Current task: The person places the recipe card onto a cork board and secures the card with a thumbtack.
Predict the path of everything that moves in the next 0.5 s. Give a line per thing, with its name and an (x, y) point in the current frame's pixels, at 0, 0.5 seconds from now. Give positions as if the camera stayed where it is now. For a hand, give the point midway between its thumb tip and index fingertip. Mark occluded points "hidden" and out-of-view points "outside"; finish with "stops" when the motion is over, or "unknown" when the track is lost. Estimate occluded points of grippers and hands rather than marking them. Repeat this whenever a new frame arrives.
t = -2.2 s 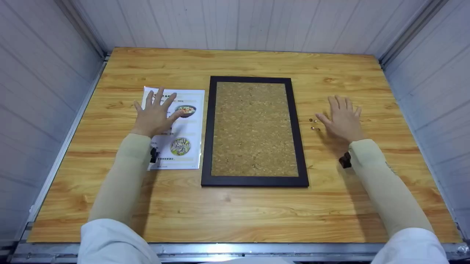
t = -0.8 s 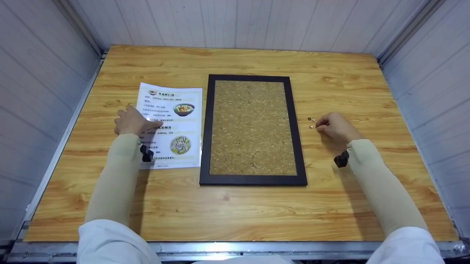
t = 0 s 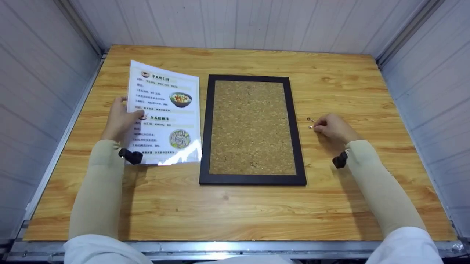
laminated recipe card: (163, 115) (153, 98)
left hand: (136, 104) (124, 90)

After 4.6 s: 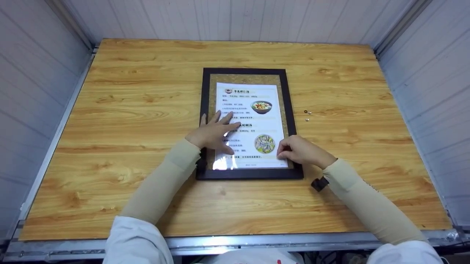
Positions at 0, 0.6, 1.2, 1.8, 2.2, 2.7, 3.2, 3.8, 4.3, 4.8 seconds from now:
right hand: (276, 156) (276, 156) (276, 156) (276, 157) (277, 157) (279, 155) (280, 154) (280, 154) (302, 113) (308, 111)

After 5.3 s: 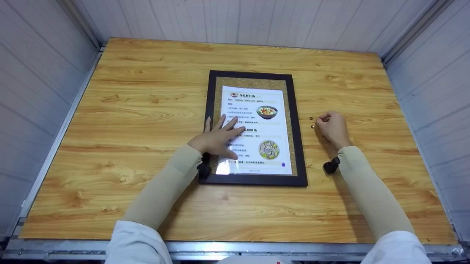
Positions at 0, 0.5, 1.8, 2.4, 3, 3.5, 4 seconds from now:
shiny metal thumbtack: (317, 120) (304, 121) (267, 126) (250, 138) (232, 153) (229, 155) (228, 156)
right hand: (316, 118) (302, 119) (267, 127) (249, 138) (230, 153) (227, 157) (226, 155)

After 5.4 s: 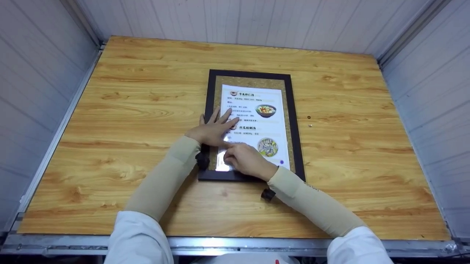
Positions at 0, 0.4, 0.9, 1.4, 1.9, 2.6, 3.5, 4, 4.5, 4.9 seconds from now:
right hand: (222, 160) (222, 160) (222, 159) (222, 159) (221, 161) (220, 167) (245, 146) (295, 117) (310, 122) (309, 125)

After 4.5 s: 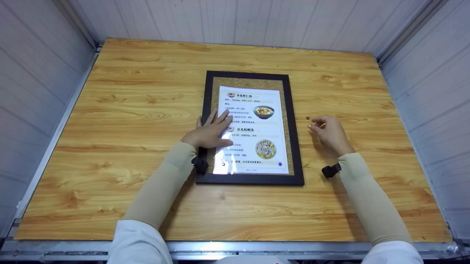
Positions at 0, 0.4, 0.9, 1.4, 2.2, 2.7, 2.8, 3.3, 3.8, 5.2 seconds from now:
shiny metal thumbtack: (309, 127) (308, 127) (306, 126) (307, 124) (293, 108) (283, 96) (281, 95) (275, 94) stops
right hand: (308, 123) (307, 126) (305, 125) (306, 122) (291, 107) (281, 98) (279, 96) (273, 94) stops

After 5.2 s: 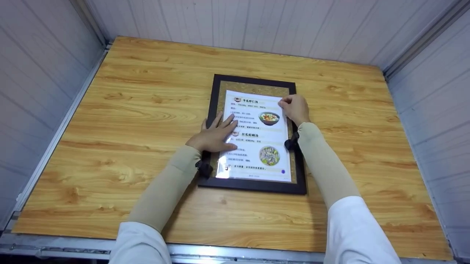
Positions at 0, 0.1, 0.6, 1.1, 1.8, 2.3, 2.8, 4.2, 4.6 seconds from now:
right hand: (278, 102) (277, 103) (276, 111) (276, 107) (300, 107) (312, 119) (312, 125) (315, 124) (315, 122)

